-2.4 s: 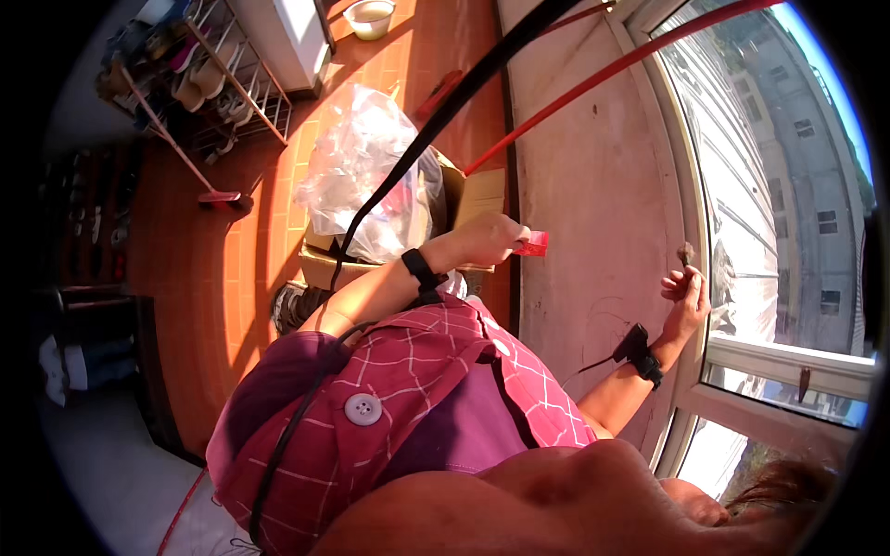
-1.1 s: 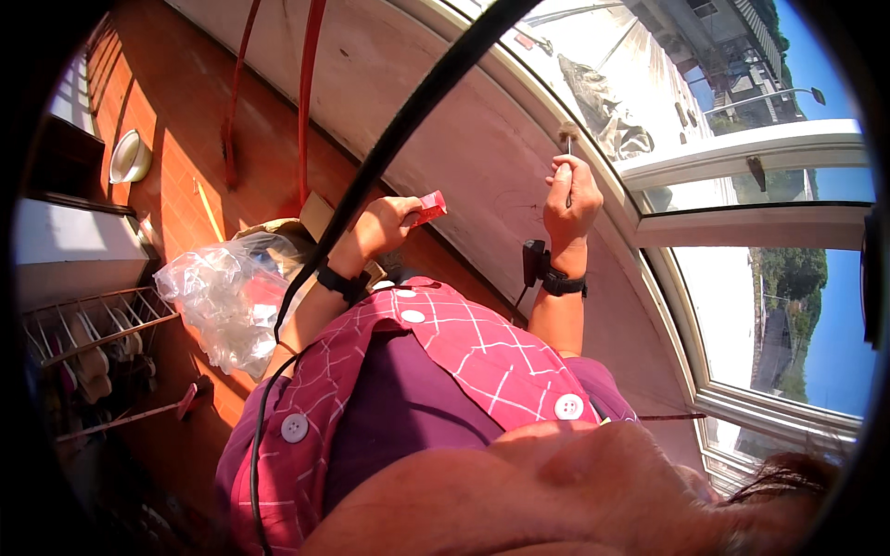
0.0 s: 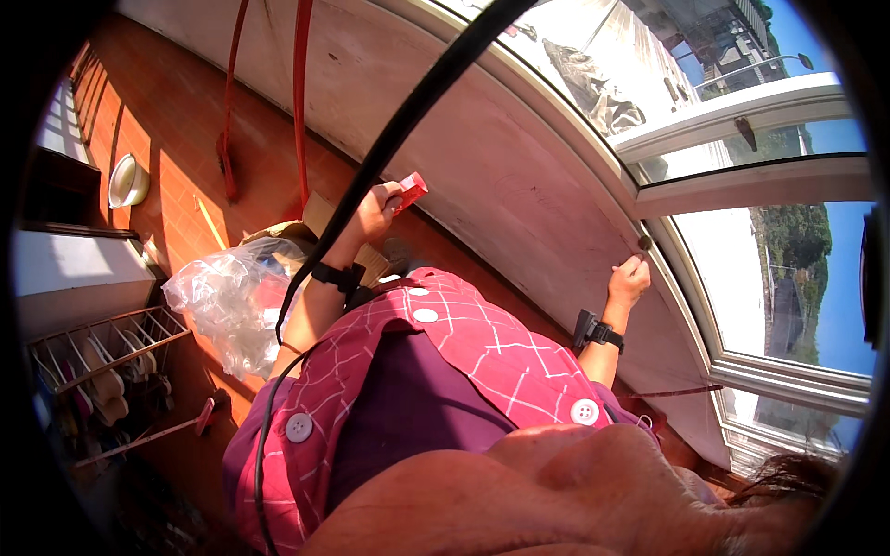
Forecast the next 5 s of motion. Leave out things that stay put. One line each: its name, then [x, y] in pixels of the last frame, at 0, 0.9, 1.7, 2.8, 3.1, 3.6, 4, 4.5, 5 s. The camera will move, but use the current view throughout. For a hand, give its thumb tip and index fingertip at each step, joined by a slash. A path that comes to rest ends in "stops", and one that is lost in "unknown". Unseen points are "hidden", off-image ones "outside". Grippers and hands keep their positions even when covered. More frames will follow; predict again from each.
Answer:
small makeup-style brush with dark handle: [644, 250] [631, 241] [686, 344] [703, 350] [707, 352] [712, 341] [700, 314] [704, 320] [700, 302]
folded red paper packet: [409, 190] [494, 249] [615, 305] [597, 289] [595, 286] [587, 280] [578, 281] [583, 278] [578, 287]
left hand: [400, 201]/[402, 196] [476, 252]/[478, 246] [610, 305]/[608, 302] [591, 284]/[593, 283] [590, 282]/[591, 280] [580, 278]/[580, 277] [570, 276]/[572, 276] [576, 276]/[579, 276] [573, 283]/[575, 282]
right hand: [636, 255]/[630, 255] [625, 253]/[621, 248] [688, 355]/[683, 349] [707, 366]/[703, 360] [716, 355]/[710, 349] [717, 346]/[712, 339] [708, 326]/[702, 317] [706, 319]/[698, 312] [698, 300]/[692, 295]

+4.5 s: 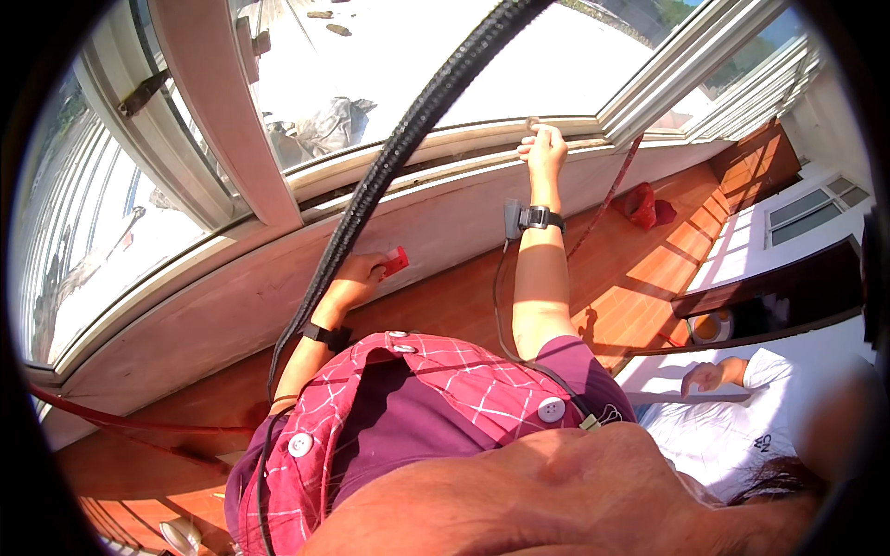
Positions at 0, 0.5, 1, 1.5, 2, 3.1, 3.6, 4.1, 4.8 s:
small makeup-style brush with dark handle: [537, 126] [506, 124] [413, 179] [315, 174] [341, 161] [481, 162] [499, 177] [518, 191] [528, 210]
folded red paper packet: [394, 261] [398, 273] [390, 273] [381, 278] [382, 280] [401, 277] [411, 280] [421, 282] [435, 291]
left hand: [385, 271]/[390, 263] [389, 279]/[393, 273] [380, 281]/[387, 268] [369, 286]/[374, 275] [371, 288]/[373, 279] [389, 285]/[397, 271] [399, 287]/[406, 276] [410, 289]/[419, 276] [424, 296]/[434, 286]
right hand: [536, 125]/[523, 129] [500, 127]/[491, 131] [433, 182]/[417, 191] [328, 161]/[319, 174] [368, 161]/[360, 166] [496, 168]/[487, 167] [517, 186]/[504, 185] [535, 199]/[522, 196] [541, 217]/[530, 215]

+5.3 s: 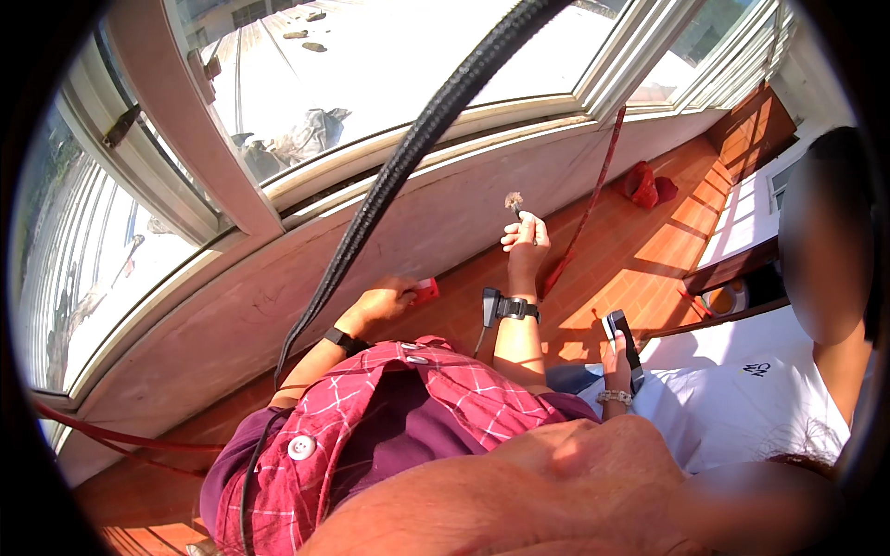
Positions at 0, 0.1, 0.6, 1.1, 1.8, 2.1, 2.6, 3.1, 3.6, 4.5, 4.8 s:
small makeup-style brush with dark handle: [516, 211] [514, 212] [513, 215] [526, 225] [565, 253] [579, 268] [613, 250] [611, 245] [631, 267] [660, 303] [656, 306]
folded red paper packet: [424, 292] [423, 291] [425, 291] [438, 294] [484, 302] [505, 302] [548, 281] [551, 264] [537, 248] [635, 268] [629, 274]
left hand: [412, 296]/[422, 284] [413, 295]/[422, 284] [416, 296]/[422, 287] [426, 301]/[434, 293] [472, 304]/[483, 298] [496, 304]/[499, 302] [539, 281]/[541, 279] [542, 264]/[544, 261] [527, 247]/[526, 250] [631, 266]/[632, 268] [626, 272]/[624, 274]
right hand: [529, 216]/[519, 213] [527, 217]/[517, 215] [527, 219]/[516, 217] [539, 229]/[528, 227] [572, 257]/[563, 256] [587, 272]/[579, 273] [620, 255]/[612, 254] [625, 245]/[610, 248] [605, 211]/[591, 217] [662, 301]/[658, 303] [658, 304]/[653, 307]

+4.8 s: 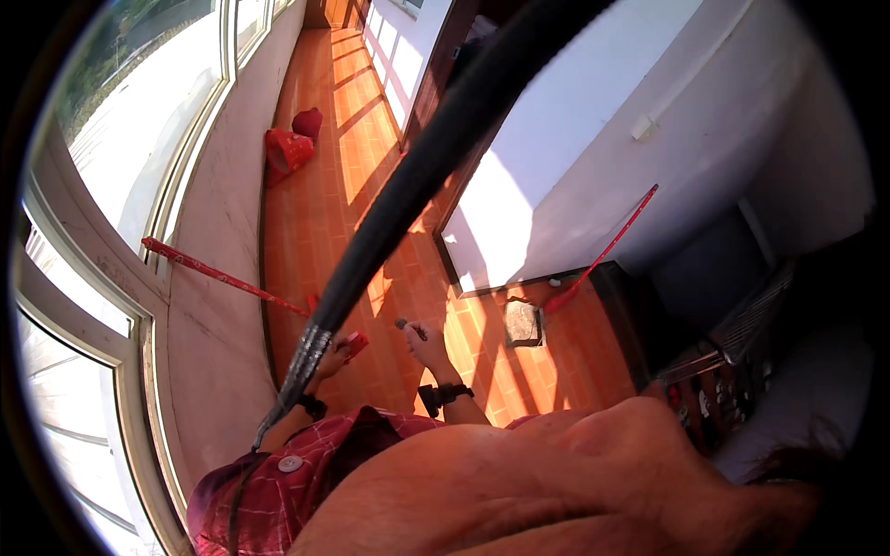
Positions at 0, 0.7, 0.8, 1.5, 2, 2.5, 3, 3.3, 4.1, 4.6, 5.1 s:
small makeup-style brush with dark handle: [407, 327] [400, 329] [401, 338] [386, 338] [306, 336] [135, 302] [137, 344] [141, 370] [135, 398] [152, 440] [158, 445]
folded red paper packet: [355, 345] [342, 333] [341, 338] [326, 323] [257, 369] [240, 450] [248, 468] [254, 472] [253, 481] [251, 524] [253, 525]
left hand: [350, 349]/[351, 350] [334, 341]/[338, 334] [335, 344]/[338, 338] [322, 332]/[324, 327] [258, 382]/[256, 372] [244, 463]/[240, 454] [254, 480]/[252, 472] [256, 484]/[254, 475] [257, 493]/[253, 483] [259, 535]/[252, 524] [260, 535]/[256, 526]
right hand: [407, 327]/[406, 329] [399, 333]/[400, 334] [399, 340]/[400, 341] [384, 337]/[387, 336] [304, 331]/[306, 337] [137, 300]/[141, 298] [141, 403]/[149, 402] [122, 354]/[130, 361] [119, 390]/[129, 392] [138, 437]/[150, 439] [184, 546]/[189, 534]

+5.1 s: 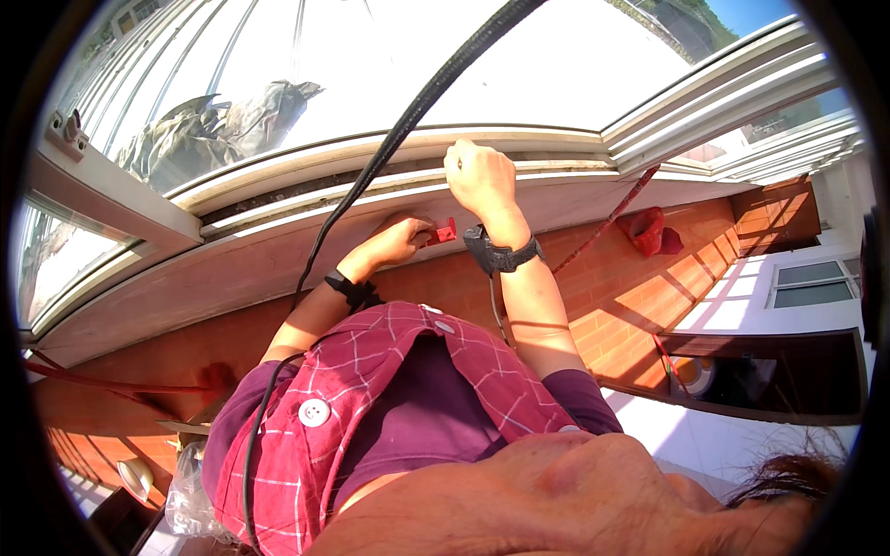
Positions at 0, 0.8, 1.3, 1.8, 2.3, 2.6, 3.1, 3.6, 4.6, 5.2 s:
small makeup-style brush with dark handle: [545, 164] [543, 174] [608, 173] hidden hidden hidden hidden hidden hidden hidden
folded red paper packet: [441, 234] [480, 216] [435, 119] [261, 135] [242, 145] [419, 124] [367, 128] [347, 118] [418, 121] [400, 120]
left hand: [429, 238]/[436, 235] [465, 223]/[467, 222] [426, 140]/[430, 134] [260, 150]/[260, 141] [252, 158]/[255, 150] [397, 142]/[399, 132] [353, 146]/[354, 138] [338, 135]/[336, 127] [401, 134]/[405, 127] [388, 138]/[388, 131]
right hand: [458, 150]/[464, 162] [577, 178]/[558, 184] [634, 159]/[614, 164] [634, 101]/[639, 114] [641, 100]/[649, 115] [643, 101]/[650, 115] [701, 96]/[702, 100] [732, 96]/[742, 99] [734, 88]/[747, 91] [713, 103]/[711, 97]

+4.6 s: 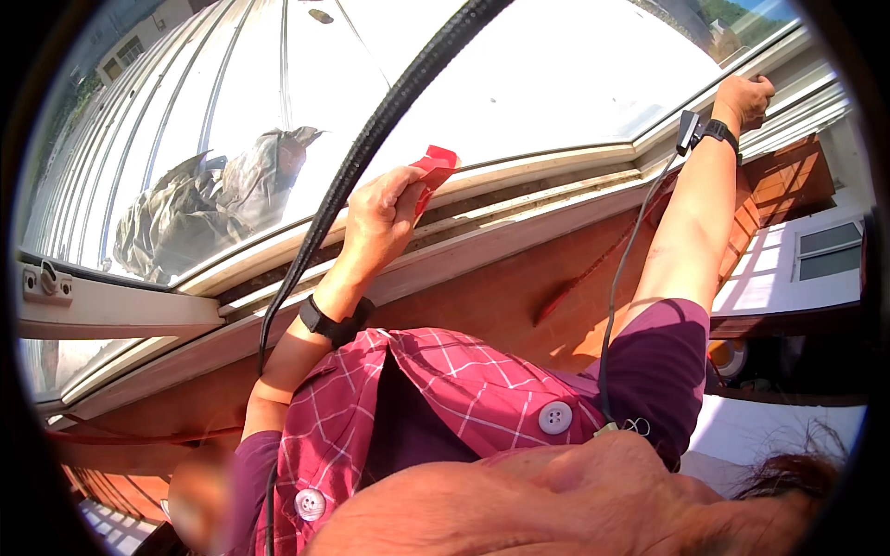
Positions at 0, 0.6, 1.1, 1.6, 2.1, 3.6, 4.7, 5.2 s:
small makeup-style brush with dark handle: hidden hidden [421, 218] [431, 213] [243, 281] [334, 229] [440, 200] [555, 185]
folded red paper packet: [432, 171] [413, 171] [267, 297] [172, 388] [169, 388] [184, 379] [302, 250] [312, 246]
left hand: [417, 188]/[420, 180] [403, 193]/[401, 184] [269, 312]/[266, 303] [177, 393]/[174, 386] [175, 392]/[174, 387] [187, 384]/[184, 378] [285, 268]/[291, 263] [298, 265]/[305, 261]
right hand: [748, 79]/[761, 81] [728, 97]/[725, 90] [462, 171]/[439, 154] [423, 186]/[436, 194] [239, 274]/[241, 267] [347, 223]/[341, 219] [480, 199]/[467, 189] [570, 189]/[563, 179]

